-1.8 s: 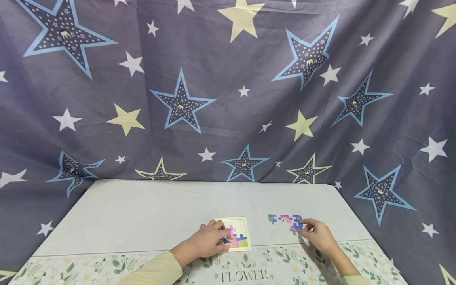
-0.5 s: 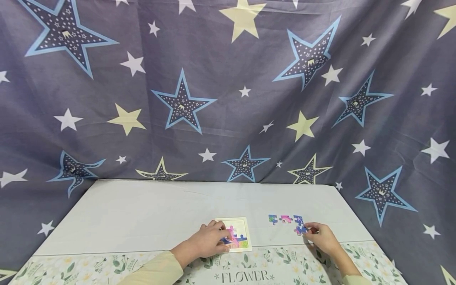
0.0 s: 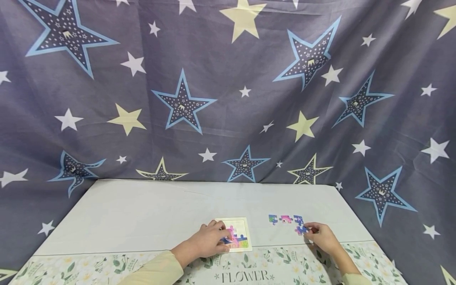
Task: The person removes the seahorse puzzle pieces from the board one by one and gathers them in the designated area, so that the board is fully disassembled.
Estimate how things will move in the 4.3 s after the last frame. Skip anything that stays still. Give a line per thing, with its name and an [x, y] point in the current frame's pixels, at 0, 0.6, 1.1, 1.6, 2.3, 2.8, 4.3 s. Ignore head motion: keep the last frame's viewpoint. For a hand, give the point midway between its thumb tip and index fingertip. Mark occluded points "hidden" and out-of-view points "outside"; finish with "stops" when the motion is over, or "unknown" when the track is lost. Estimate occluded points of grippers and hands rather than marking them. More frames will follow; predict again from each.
right hand: [299, 229] [300, 229] [299, 229] [299, 229] [300, 229] [291, 224] [244, 229]

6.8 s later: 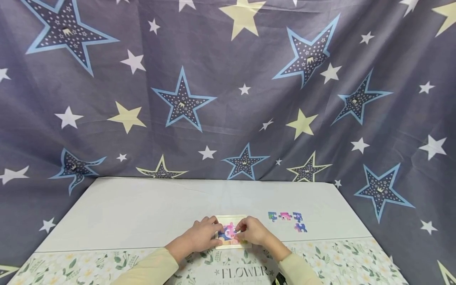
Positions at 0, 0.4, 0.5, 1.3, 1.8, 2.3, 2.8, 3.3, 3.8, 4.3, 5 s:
pink puzzle piece: [230, 230] [230, 230] [230, 230] [230, 230] [230, 229] [231, 229] [233, 227] [239, 226] [247, 227] [254, 226] [264, 226]
right hand: [232, 234] [231, 232] [231, 232] [231, 231] [231, 232] [231, 231] [233, 229] [240, 229] [246, 229] [253, 228] [262, 229]

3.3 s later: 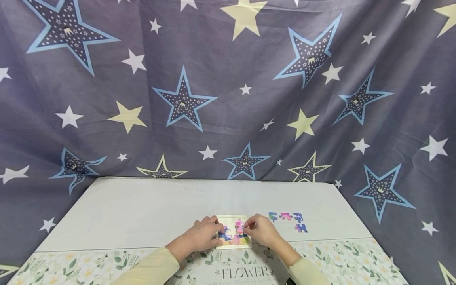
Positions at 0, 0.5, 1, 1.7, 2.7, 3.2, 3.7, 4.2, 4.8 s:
pink puzzle piece: [239, 226] [247, 227] [254, 226] [264, 226] [275, 227] [280, 227] [284, 227] [287, 228] [289, 228]
right hand: [240, 229] [247, 229] [253, 228] [263, 229] [274, 229] [279, 230] [283, 231] [287, 231] [289, 231]

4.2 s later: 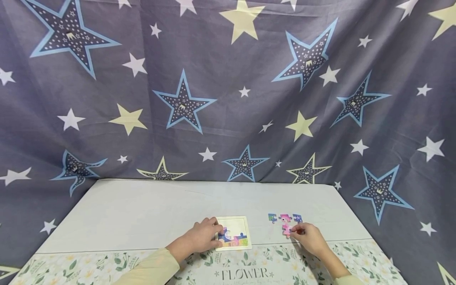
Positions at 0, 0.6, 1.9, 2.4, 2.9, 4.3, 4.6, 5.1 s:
right hand: [286, 232] [289, 232] [288, 231] [288, 231] [287, 231] [287, 231] [287, 229] [277, 226]

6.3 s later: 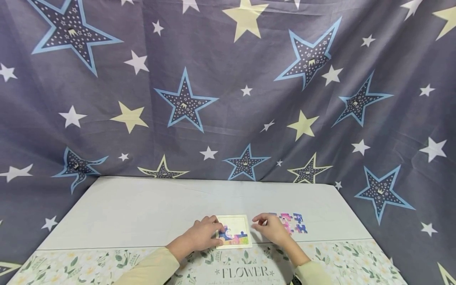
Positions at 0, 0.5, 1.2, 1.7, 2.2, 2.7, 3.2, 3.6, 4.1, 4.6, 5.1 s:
right hand: [248, 222] [233, 225] [225, 228] stops

